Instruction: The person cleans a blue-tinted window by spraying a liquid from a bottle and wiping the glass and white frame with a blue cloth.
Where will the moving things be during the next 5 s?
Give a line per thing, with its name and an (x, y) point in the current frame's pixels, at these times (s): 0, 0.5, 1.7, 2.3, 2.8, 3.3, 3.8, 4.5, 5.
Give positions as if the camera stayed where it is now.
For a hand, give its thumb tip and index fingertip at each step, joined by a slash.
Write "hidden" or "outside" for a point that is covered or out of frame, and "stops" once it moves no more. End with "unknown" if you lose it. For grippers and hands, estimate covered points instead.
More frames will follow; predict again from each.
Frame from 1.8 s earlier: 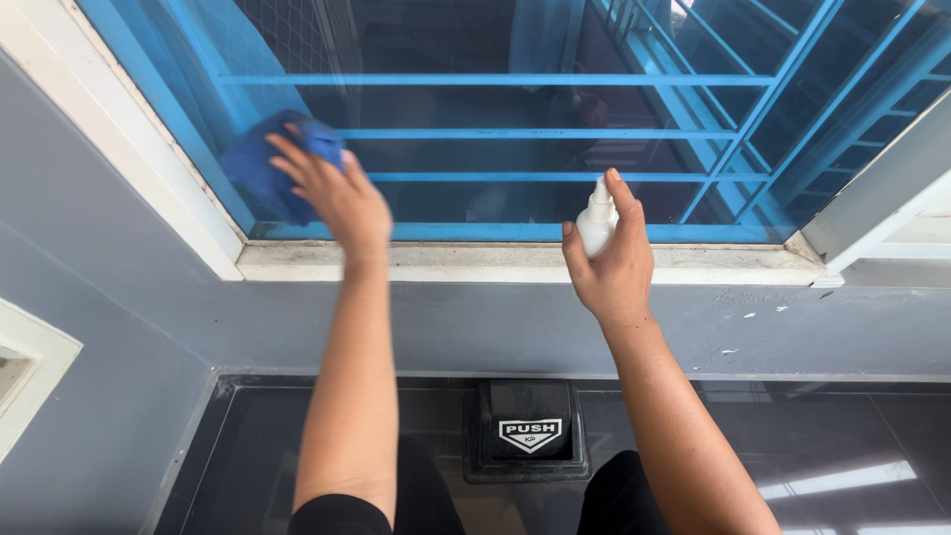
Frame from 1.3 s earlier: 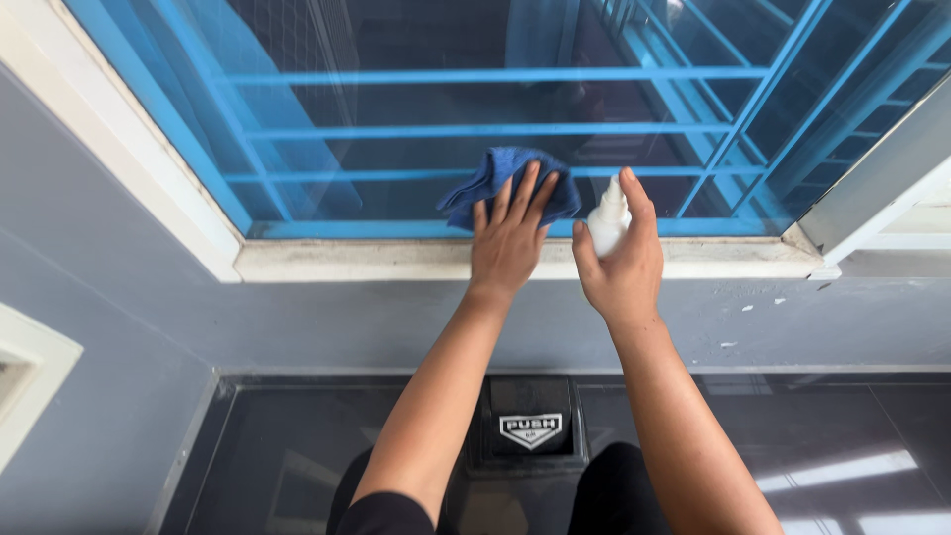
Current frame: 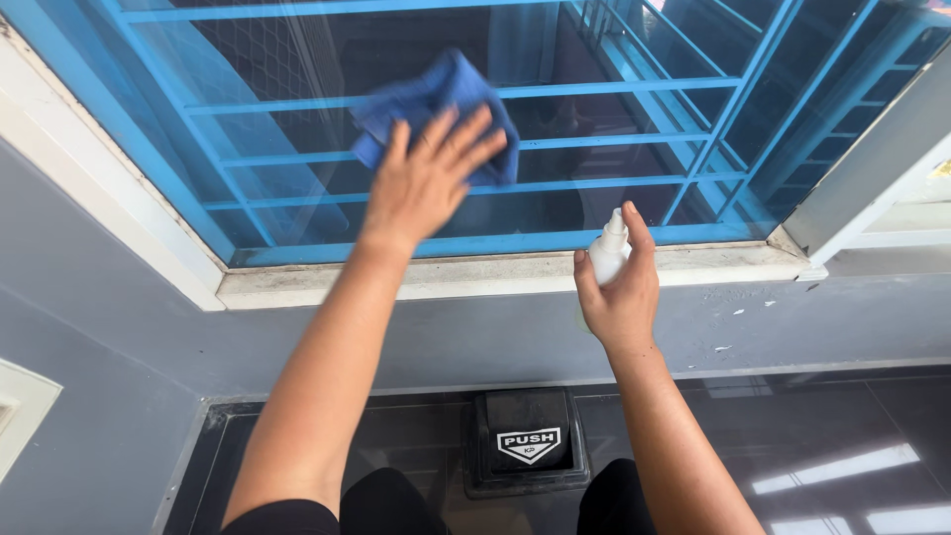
blue cloth: (438, 123) (451, 130) (515, 203) (489, 14) (523, 203) outside (545, 212) (501, 3) (540, 188)
white spray bottle: (608, 257) (621, 260) (636, 287) (676, 280) (668, 282) (677, 287) (674, 302) (687, 303) (685, 311)
left hand: (468, 185)/(501, 136) (475, 197)/(517, 157) (495, 250)/(546, 231) (537, 64)/outside (520, 233)/(564, 220) (593, 48)/outside (541, 235)/(588, 224) (545, 61)/outside (528, 212)/(575, 201)
right hand: (579, 252)/(630, 208) (592, 256)/(647, 212) (607, 282)/(666, 241) (644, 267)/(719, 230) (638, 276)/(706, 235) (644, 280)/(714, 242) (642, 294)/(709, 258) (656, 294)/(730, 259) (655, 301)/(725, 266)

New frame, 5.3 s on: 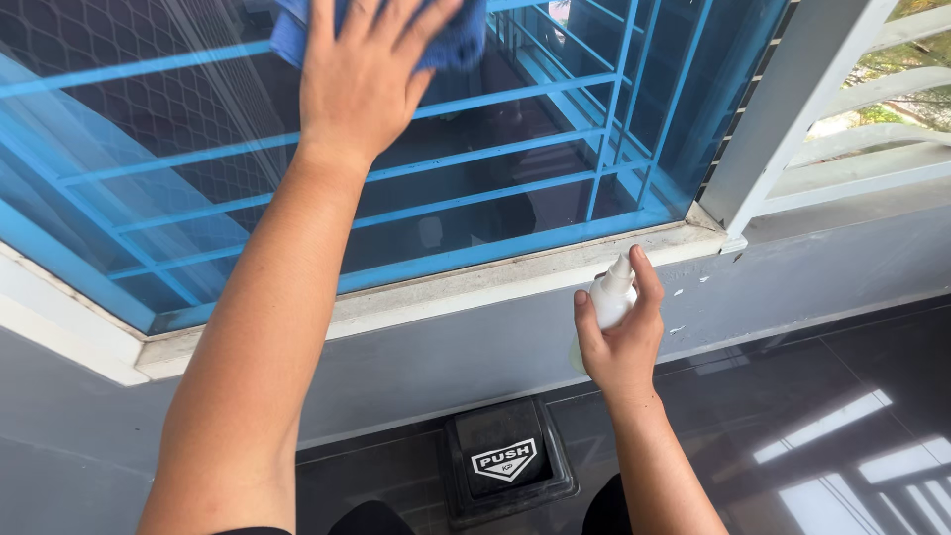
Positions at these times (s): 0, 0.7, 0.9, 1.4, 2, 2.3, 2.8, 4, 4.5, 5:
blue cloth: (380, 24) (371, 184) (377, 179) (382, 182) (382, 183) (378, 184) (441, 174) (470, 111) (468, 48) (493, 205)
white spray bottle: (611, 300) (617, 301) (602, 298) (572, 220) (574, 260) (598, 265) (604, 274) (624, 262) stops
left hand: (429, 78)/(457, 13) (425, 207)/(414, 167) (429, 208)/(420, 166) (434, 216)/(429, 175) (434, 218)/(430, 177) (432, 221)/(427, 177) (460, 226)/(497, 184) (493, 178)/(532, 126) (508, 101)/(538, 37) (501, 254)/(538, 220)
right hand: (582, 293)/(640, 253) (590, 290)/(637, 276) (574, 287)/(618, 278) (543, 213)/(587, 184) (553, 261)/(582, 221) (569, 264)/(644, 230) (574, 273)/(638, 230) (593, 261)/(657, 212) (602, 260)/(669, 212) (598, 260)/(663, 206)

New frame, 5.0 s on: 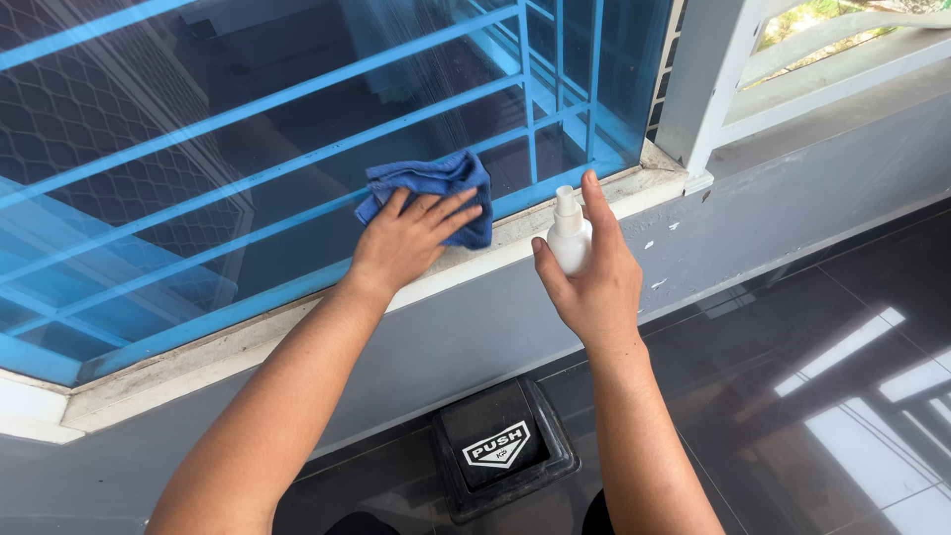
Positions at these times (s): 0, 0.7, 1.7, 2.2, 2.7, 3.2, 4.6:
blue cloth: (428, 198) (378, 41) (415, 1) (500, 131) (448, 23) (461, 37) (523, 108)
white spray bottle: (569, 241) (599, 239) (615, 243) (634, 239) (648, 241) (670, 239) (688, 240)
left hand: (447, 248)/(478, 207) (441, 104)/(458, 28) (423, 37)/(409, 4) (512, 189)/(548, 140) (468, 87)/(510, 46) (505, 97)/(528, 34) (538, 170)/(575, 113)
right hand: (538, 245)/(594, 176) (564, 236)/(633, 171) (581, 241)/(655, 174) (599, 234)/(679, 167) (615, 237)/(702, 172) (634, 227)/(732, 167) (651, 227)/(760, 174)

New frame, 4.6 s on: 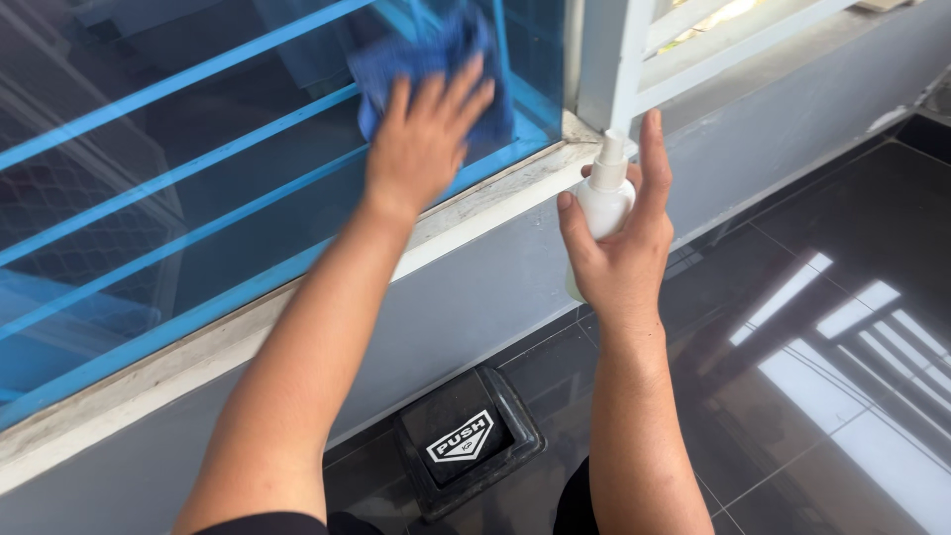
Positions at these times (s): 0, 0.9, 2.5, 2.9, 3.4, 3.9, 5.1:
blue cloth: (434, 83) outside outside (408, 139) (318, 95) hidden outside
white spray bottle: (602, 204) (614, 210) (572, 217) (540, 230) (495, 225) (473, 232) (434, 247)
left hand: (460, 148)/(487, 83) outside (451, 36)/outside (430, 188)/(453, 140) (337, 145)/(375, 108) unknown
right hand: (568, 194)/(660, 128) (576, 203)/(671, 127) (539, 216)/(608, 131) (509, 229)/(566, 141) (462, 232)/(509, 141) (447, 237)/(481, 153) (409, 254)/(434, 173)

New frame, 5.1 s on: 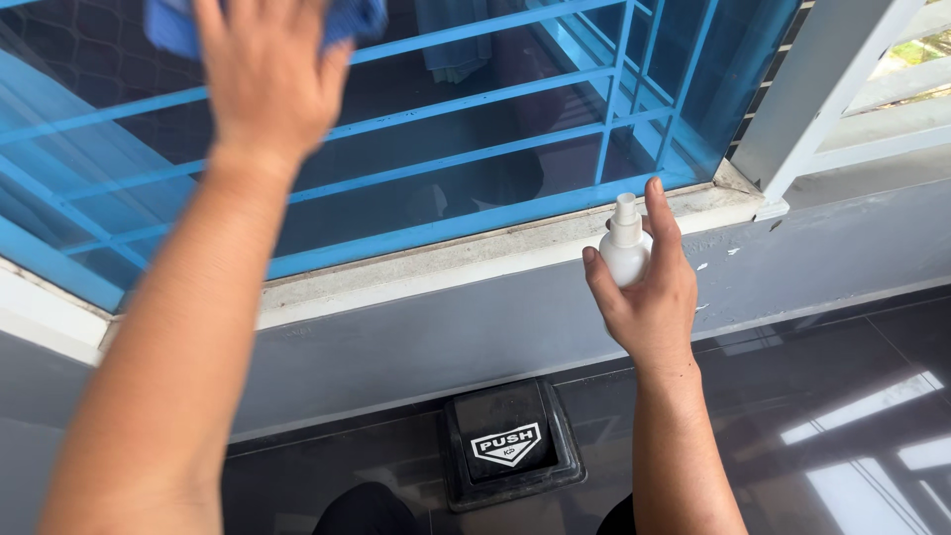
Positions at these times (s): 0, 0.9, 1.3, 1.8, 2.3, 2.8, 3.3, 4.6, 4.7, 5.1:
blue cloth: (267, 18) (391, 194) (338, 296) (265, 364) (290, 365) (297, 328) (254, 361) (277, 329) (329, 318) (310, 329)
white spray bottle: (624, 253) (529, 270) (499, 304) (458, 325) (405, 333) (398, 327) (369, 343) (361, 337) (377, 331) (408, 333)
left hand: (355, 66)/outside (438, 233)/(432, 189) (338, 318)/(342, 284) (262, 415)/(277, 358) (302, 371)/(302, 350) (326, 330)/(295, 308) (293, 354)/(258, 342) (331, 321)/(294, 296) (375, 321)/(342, 292) (363, 337)/(330, 305)
right hand: (590, 252)/(658, 183) (501, 275)/(536, 214) (477, 308)/(497, 251) (440, 332)/(451, 277) (393, 338)/(390, 293) (385, 330)/(387, 285) (358, 350)/(353, 302) (351, 345)/(349, 289) (364, 340)/(365, 284) (397, 340)/(398, 285)

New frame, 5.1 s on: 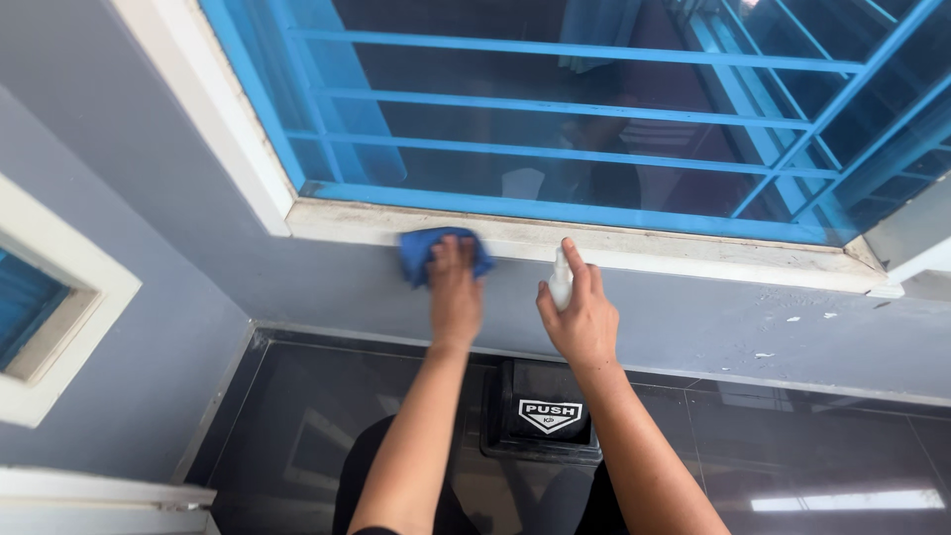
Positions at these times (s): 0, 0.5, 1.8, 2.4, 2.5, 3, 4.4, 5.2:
blue cloth: (443, 254) (430, 263) (581, 252) (450, 255) (465, 255) (597, 262) (635, 274) (733, 265)
white spray bottle: (560, 284) (586, 297) (642, 297) (631, 300) (629, 300) (668, 303) (806, 352) (829, 366)
left hand: (483, 277)/(468, 239) (475, 264)/(444, 239) (608, 288)/(610, 245) (496, 270)/(476, 243) (513, 268)/(488, 242) (628, 300)/(632, 257) (645, 312)/(683, 278) (730, 308)/(780, 284)
right hand: (544, 287)/(571, 239) (569, 300)/(601, 254) (620, 294)/(668, 255) (610, 298)/(652, 256) (610, 298)/(653, 258) (644, 302)/(700, 267) (775, 342)/(854, 315) (804, 349)/(882, 327)

